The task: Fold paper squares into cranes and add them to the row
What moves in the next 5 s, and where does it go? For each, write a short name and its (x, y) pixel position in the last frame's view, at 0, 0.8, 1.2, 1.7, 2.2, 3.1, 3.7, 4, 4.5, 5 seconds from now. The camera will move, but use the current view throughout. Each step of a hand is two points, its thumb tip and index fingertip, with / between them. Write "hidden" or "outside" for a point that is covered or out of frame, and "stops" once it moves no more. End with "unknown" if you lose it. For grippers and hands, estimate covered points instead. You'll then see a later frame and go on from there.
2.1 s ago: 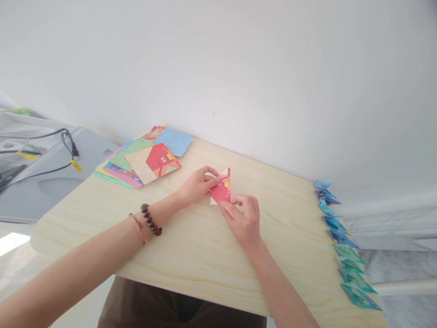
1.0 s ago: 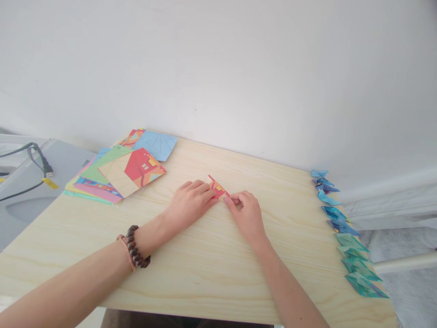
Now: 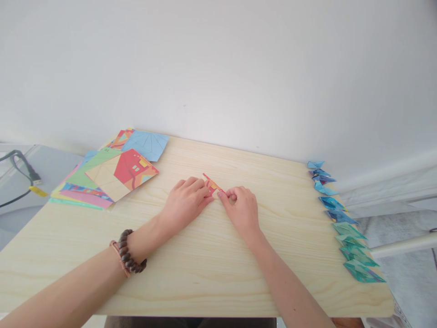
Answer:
left hand: (211, 198)/(204, 200) (211, 196)/(205, 199) (210, 197)/(209, 196) (205, 203)/(211, 201) (203, 207)/(209, 201) (203, 210)/(211, 203) (205, 215)/(215, 205) (204, 214)/(214, 204) (205, 214)/(214, 205) (209, 216)/(217, 207)
right hand: (222, 193)/(227, 199) (223, 192)/(228, 199) (222, 192)/(228, 198) (222, 192)/(228, 199) (223, 192)/(231, 195) (227, 194)/(230, 192) (225, 199)/(230, 196) (228, 197)/(231, 194) (222, 198)/(229, 194) (233, 195)/(230, 187)

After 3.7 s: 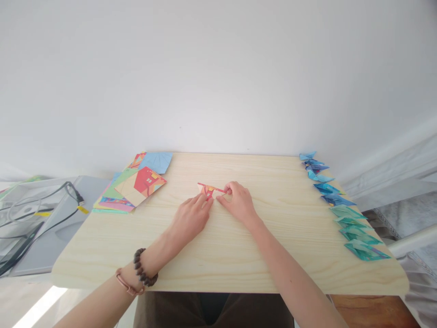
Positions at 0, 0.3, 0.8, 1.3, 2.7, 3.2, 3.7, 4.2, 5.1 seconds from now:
red and cream folded origami paper: (209, 190) (209, 191) (209, 191) (209, 194) (210, 201) (210, 200) (210, 196) (211, 194) (209, 200)
left hand: (205, 211)/(214, 202) (205, 210)/(213, 201) (205, 210)/(213, 202) (208, 210)/(216, 203) (206, 195)/(207, 197) (205, 197)/(212, 193) (205, 191)/(206, 192) (204, 193)/(205, 193) (206, 193)/(212, 192)
right hand: (222, 196)/(227, 193) (225, 194)/(227, 191) (219, 195)/(226, 192) (229, 192)/(226, 186) (219, 196)/(215, 194) (219, 197)/(213, 192) (220, 194)/(215, 188) (220, 194)/(222, 194) (219, 196)/(213, 191)

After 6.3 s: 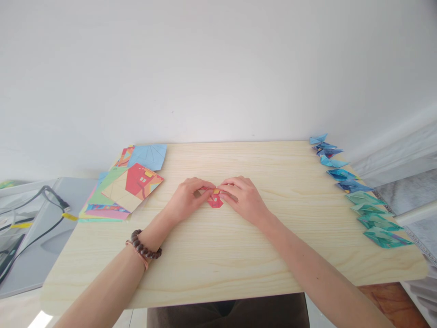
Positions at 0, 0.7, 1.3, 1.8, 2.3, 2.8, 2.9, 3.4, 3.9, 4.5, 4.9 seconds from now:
left hand: (213, 191)/(215, 190) (212, 195)/(215, 194) (214, 196)/(212, 195) (209, 191)/(209, 190) (210, 197)/(220, 193) (210, 195)/(219, 196) (211, 196)/(219, 197) (214, 201)/(220, 190) (213, 199)/(221, 190) (211, 196)/(220, 193) (211, 196)/(219, 190)
right hand: (224, 195)/(219, 190) (223, 193)/(220, 195) (227, 193)/(225, 192) (228, 194)/(226, 183) (230, 193)/(226, 185) (229, 194)/(221, 194) (228, 194)/(221, 194) (230, 191)/(224, 188) (230, 191)/(225, 186) (232, 193)/(226, 191) (231, 195)/(227, 193)

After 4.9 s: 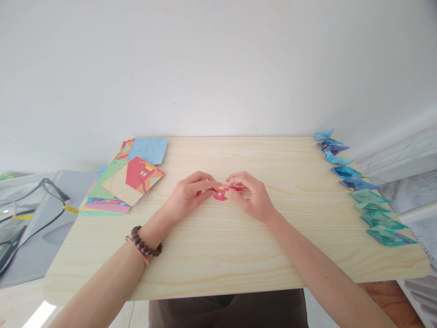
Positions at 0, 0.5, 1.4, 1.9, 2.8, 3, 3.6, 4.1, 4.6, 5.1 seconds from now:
red and cream folded origami paper: (221, 192) (219, 199) (219, 204) (220, 205) (220, 205) (219, 206) (220, 207) stops
left hand: (213, 191)/(221, 186) (215, 195)/(221, 191) (217, 198)/(214, 197) (217, 201)/(212, 199) (208, 200)/(213, 199) (207, 200)/(211, 199) (200, 201)/(220, 201) (195, 212)/(214, 204) (203, 214)/(219, 203) (203, 214)/(218, 203)
right hand: (233, 191)/(230, 188) (231, 190)/(226, 191) (235, 198)/(228, 197) (235, 198)/(233, 199) (237, 198)/(228, 196) (239, 199)/(229, 197) (242, 198)/(229, 199) (251, 200)/(232, 199) (238, 207)/(232, 207) (228, 199)/(228, 199)

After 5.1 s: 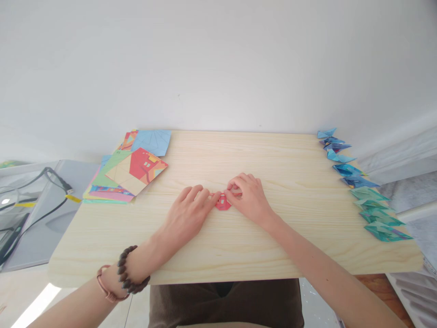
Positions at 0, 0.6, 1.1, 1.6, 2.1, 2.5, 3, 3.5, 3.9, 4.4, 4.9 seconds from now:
red and cream folded origami paper: (223, 202) (224, 201) (223, 201) (222, 201) (223, 201) (223, 201) (224, 201) (222, 205) (227, 203) (226, 179) (222, 173)
left hand: (205, 205)/(221, 196) (204, 206)/(219, 195) (198, 209)/(212, 197) (201, 211)/(217, 197) (203, 207)/(214, 198) (201, 209)/(214, 197) (206, 207)/(206, 187) (210, 208)/(212, 200) (221, 201)/(222, 189) (226, 175)/(224, 177) (213, 175)/(212, 174)
right hand: (230, 192)/(231, 192) (244, 192)/(238, 189) (246, 193)/(240, 189) (226, 192)/(228, 186) (237, 192)/(231, 184) (246, 191)/(232, 186) (246, 190)/(233, 186) (236, 198)/(230, 193) (239, 198)/(238, 190) (233, 179)/(231, 176) (237, 174)/(230, 174)

